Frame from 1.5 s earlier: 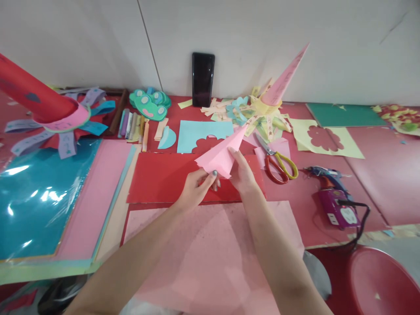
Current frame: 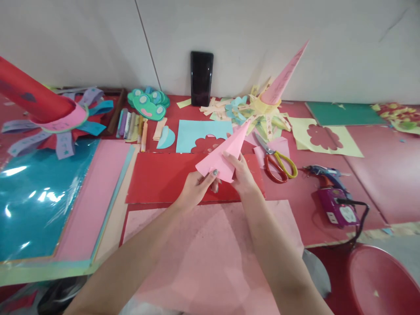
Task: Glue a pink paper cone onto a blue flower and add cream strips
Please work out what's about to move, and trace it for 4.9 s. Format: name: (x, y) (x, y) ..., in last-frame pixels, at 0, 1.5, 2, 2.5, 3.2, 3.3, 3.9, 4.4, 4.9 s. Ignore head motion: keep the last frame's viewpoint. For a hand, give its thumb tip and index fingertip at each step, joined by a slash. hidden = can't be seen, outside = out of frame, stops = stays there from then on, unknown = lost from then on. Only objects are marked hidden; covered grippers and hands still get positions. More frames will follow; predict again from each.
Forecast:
left hand: (218, 169)/(217, 186) (214, 168)/(212, 185) (215, 170)/(212, 185) (215, 169)/(218, 181) (216, 169)/(211, 183) (212, 166)/(213, 180) (216, 166)/(212, 180) stops

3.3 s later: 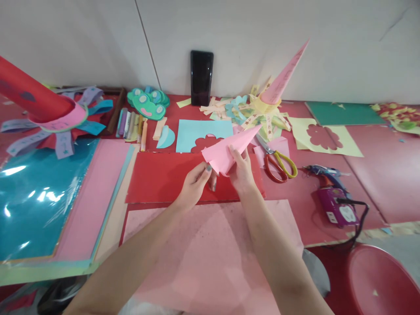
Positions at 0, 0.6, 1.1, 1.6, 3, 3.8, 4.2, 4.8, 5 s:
left hand: (212, 166)/(213, 180) (216, 165)/(212, 180) (214, 164)/(211, 180) (214, 165)/(210, 178) (207, 161)/(208, 183) (208, 163)/(211, 181) (217, 170)/(213, 182) (219, 172)/(215, 182) (220, 172)/(214, 183)
right hand: (230, 145)/(233, 136) (224, 148)/(231, 136) (221, 149)/(227, 138) (220, 150)/(227, 137) (219, 152)/(230, 134) (222, 149)/(230, 135) (224, 148)/(226, 142) (221, 150)/(223, 148) (219, 152)/(222, 148)

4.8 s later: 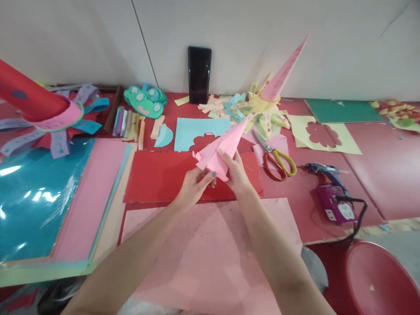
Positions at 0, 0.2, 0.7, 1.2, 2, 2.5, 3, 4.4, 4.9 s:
left hand: (217, 170)/(213, 180) (218, 171)/(212, 182) (214, 167)/(213, 182) (214, 168)/(211, 183) (218, 169)/(215, 179) (217, 167)/(211, 179) (214, 165)/(211, 178) (216, 168)/(213, 178) (210, 165)/(211, 174)
right hand: (219, 149)/(222, 146) (218, 151)/(221, 146) (222, 148)/(225, 142) (223, 147)/(230, 136) (221, 148)/(227, 137) (217, 150)/(225, 136) (215, 151)/(222, 138) unknown

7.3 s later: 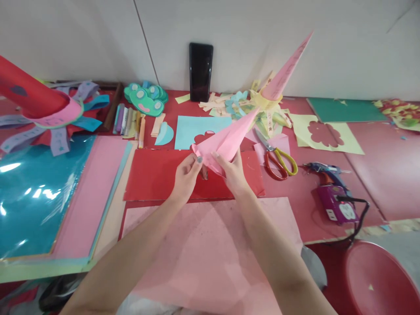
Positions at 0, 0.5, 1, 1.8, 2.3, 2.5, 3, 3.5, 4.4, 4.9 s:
pink paper cone: (224, 144) (207, 156) (206, 159) (205, 160) (205, 160) (204, 160) (203, 160) (202, 160) (203, 162) (204, 166)
left hand: (203, 156)/(203, 170) (175, 148)/(179, 144) (193, 170)/(199, 148) (193, 173)/(195, 150) (199, 179)/(194, 154) (198, 179)/(194, 156) (195, 189)/(186, 167) (202, 197)/(194, 178) (189, 174)/(190, 159) (190, 176)/(193, 161)
right hand: (213, 152)/(224, 136) (216, 154)/(217, 135) (216, 159)/(208, 152) (218, 166)/(210, 158) (213, 174)/(212, 157) (214, 175)/(213, 158) (219, 186)/(214, 171) (216, 190)/(212, 173) (220, 187)/(213, 173) (220, 169)/(210, 158)

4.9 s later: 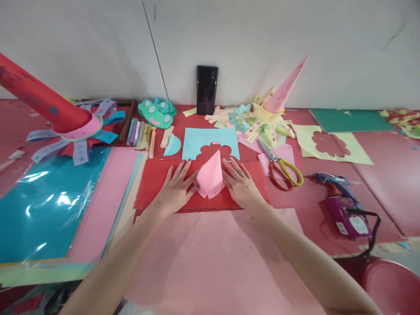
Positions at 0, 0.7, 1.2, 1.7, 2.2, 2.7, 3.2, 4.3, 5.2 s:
blue paper flower ring: (240, 116) (240, 116) (240, 116) (240, 116) (240, 116) (240, 116) (240, 116) (247, 92) (245, 137)
left hand: (196, 185)/(199, 171) (195, 184)/(196, 167) (199, 188)/(197, 170) (199, 187)/(197, 169) (205, 189)/(198, 166) (205, 189)/(198, 168) (211, 191)/(196, 161) (190, 174)/(189, 159) (184, 151)/(190, 145)
right hand: (226, 178)/(216, 168) (226, 182)/(218, 165) (222, 185)/(217, 169) (222, 185)/(218, 166) (221, 186)/(218, 166) (220, 187)/(220, 165) (233, 176)/(226, 165) (257, 103)/(259, 116) (271, 153)/(267, 150)

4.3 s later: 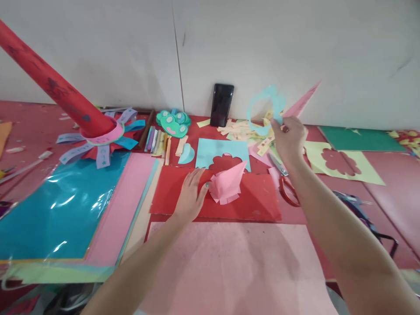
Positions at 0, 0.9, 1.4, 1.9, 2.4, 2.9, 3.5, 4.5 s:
blue paper flower ring: (265, 110) (271, 156) (229, 191) (225, 190) stops
left hand: (207, 183)/(205, 169) (213, 164)/(219, 159) (207, 184)/(213, 180) (216, 193)/(217, 176) (214, 199)/(217, 178) (217, 200)/(217, 177) (214, 195)/(208, 169) (205, 185)/(202, 177)
right hand: (273, 120)/(274, 132) (296, 172)/(295, 171) (251, 191)/(243, 184) (250, 191)/(237, 185) (243, 196)/(234, 186) (244, 195)/(238, 183) (243, 196)/(238, 183) (248, 188)/(244, 184)

